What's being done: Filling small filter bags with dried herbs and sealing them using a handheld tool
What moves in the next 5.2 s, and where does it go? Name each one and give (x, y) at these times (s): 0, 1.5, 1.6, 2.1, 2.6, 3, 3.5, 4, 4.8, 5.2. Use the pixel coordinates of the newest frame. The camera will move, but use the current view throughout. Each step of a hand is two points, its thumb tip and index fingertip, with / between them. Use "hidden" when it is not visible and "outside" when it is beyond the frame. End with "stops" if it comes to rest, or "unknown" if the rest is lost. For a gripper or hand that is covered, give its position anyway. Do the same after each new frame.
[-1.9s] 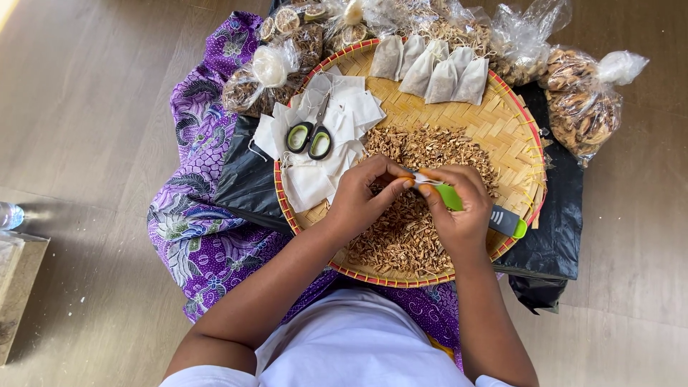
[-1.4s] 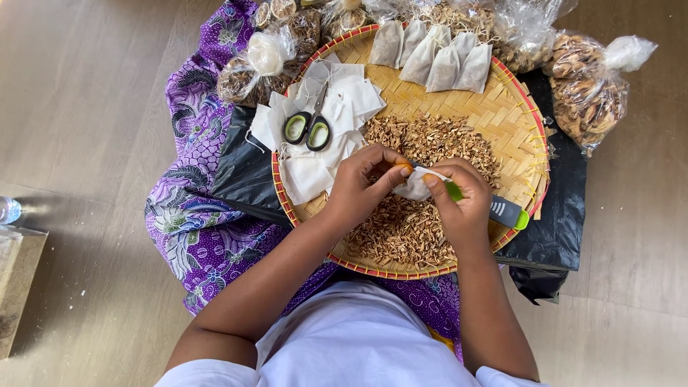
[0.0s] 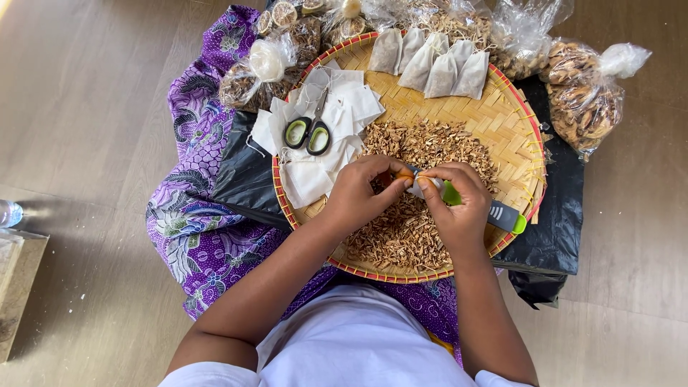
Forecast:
small white drawstring filter bag: (421, 187) (420, 177) (425, 173) (414, 167) (415, 166) (414, 168) (411, 165) (417, 162) (415, 166) (420, 160)

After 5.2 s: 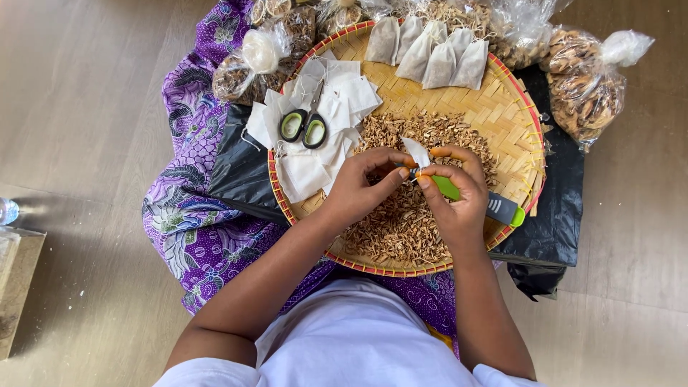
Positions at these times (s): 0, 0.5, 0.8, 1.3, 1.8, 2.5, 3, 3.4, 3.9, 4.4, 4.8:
small white drawstring filter bag: (417, 154) (406, 151) (417, 163) (411, 169) stops
left hand: (405, 168)/(412, 163) (412, 175)/(416, 161) (410, 178)/(413, 161) (405, 173)/(402, 156) (410, 181)/(409, 176) (408, 179)/(404, 174) (404, 175)/(405, 173) (405, 169)/(408, 170) (408, 177)/(408, 174) stops

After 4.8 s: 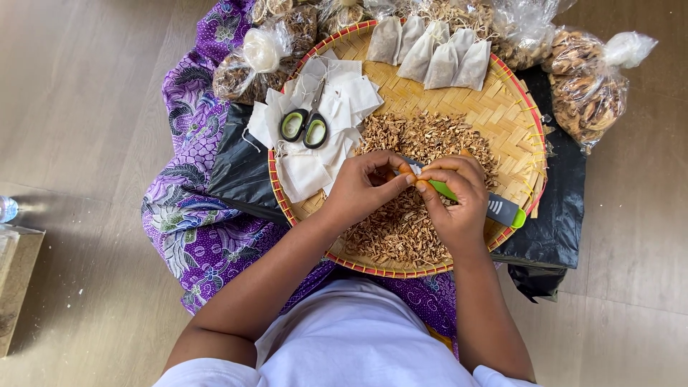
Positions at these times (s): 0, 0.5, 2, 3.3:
small white drawstring filter bag: (416, 171) (416, 169) (422, 188) (420, 187)
left hand: (412, 178)/(409, 176) (414, 178)/(413, 168) (404, 186)/(410, 174) (409, 162)/(410, 154)
right hand: (422, 180)/(421, 179) (425, 177)/(424, 177) (437, 187)/(437, 185) (435, 169)/(429, 164)

